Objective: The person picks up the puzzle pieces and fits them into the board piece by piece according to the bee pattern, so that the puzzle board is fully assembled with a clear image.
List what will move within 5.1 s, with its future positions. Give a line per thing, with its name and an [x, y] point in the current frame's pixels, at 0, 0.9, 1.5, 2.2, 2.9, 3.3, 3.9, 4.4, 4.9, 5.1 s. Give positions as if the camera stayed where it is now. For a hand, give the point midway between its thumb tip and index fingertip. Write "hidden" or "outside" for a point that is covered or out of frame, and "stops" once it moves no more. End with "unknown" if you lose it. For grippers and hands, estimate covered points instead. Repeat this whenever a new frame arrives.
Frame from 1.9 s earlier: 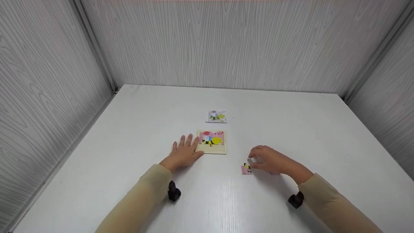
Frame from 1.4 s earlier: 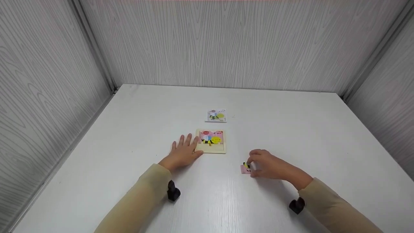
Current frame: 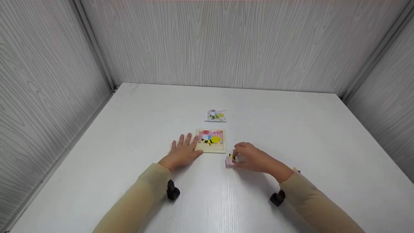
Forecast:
pink corner puzzle piece with bee tail: [230, 161] [214, 149] [205, 146] [202, 146] stops
right hand: [231, 159] [214, 149] [205, 145] [202, 144] [201, 143] [200, 143] [200, 143] [202, 147] [202, 148] [203, 144]

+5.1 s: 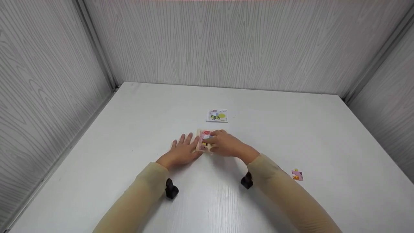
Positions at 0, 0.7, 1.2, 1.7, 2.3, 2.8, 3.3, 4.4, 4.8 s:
pink puzzle piece with bee stripes: [277, 170] [277, 170] [277, 170] [277, 170] [277, 170] [275, 171] [274, 170] [250, 162] [240, 160]
right hand: [204, 144] [224, 145] [248, 147] [268, 154] [273, 165] [273, 168] [272, 169] [249, 159] [239, 157]

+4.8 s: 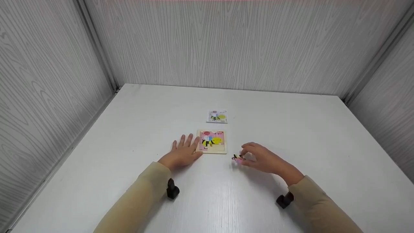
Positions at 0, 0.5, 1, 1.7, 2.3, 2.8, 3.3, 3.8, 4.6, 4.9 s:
pink puzzle piece with bee stripes: [239, 159] [230, 156] [222, 151] [212, 148] stops
right hand: [239, 158] [231, 155] [222, 149] [212, 145] [211, 144] [207, 144] [207, 145] [208, 146] [209, 150] [214, 145]

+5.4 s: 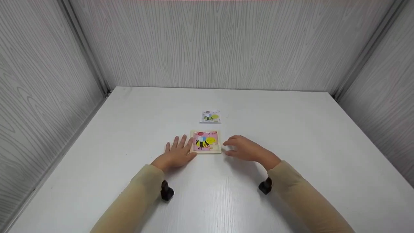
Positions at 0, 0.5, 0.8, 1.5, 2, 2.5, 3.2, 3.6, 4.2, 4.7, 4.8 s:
pink puzzle piece with orange patch: [291, 172] [291, 172] [291, 172] [291, 172] [291, 172] [292, 172] [290, 170] [285, 165] [269, 159] [257, 155] [254, 154]
right hand: [222, 147] [235, 149] [241, 149] [263, 153] [281, 162] [287, 169] [289, 169] [284, 165] [268, 159] [255, 155] [253, 155]

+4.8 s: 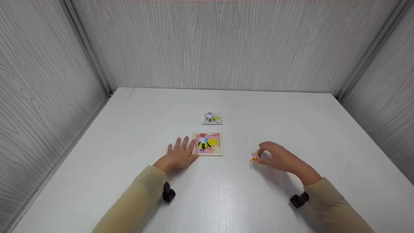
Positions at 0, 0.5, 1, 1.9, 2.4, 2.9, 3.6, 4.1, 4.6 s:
pink puzzle piece with orange patch: [256, 157] [241, 154] [229, 152] [217, 150] stops
right hand: [255, 157] [240, 154] [228, 152] [215, 149] [214, 148] [213, 148] [212, 147] [214, 151] [214, 152]

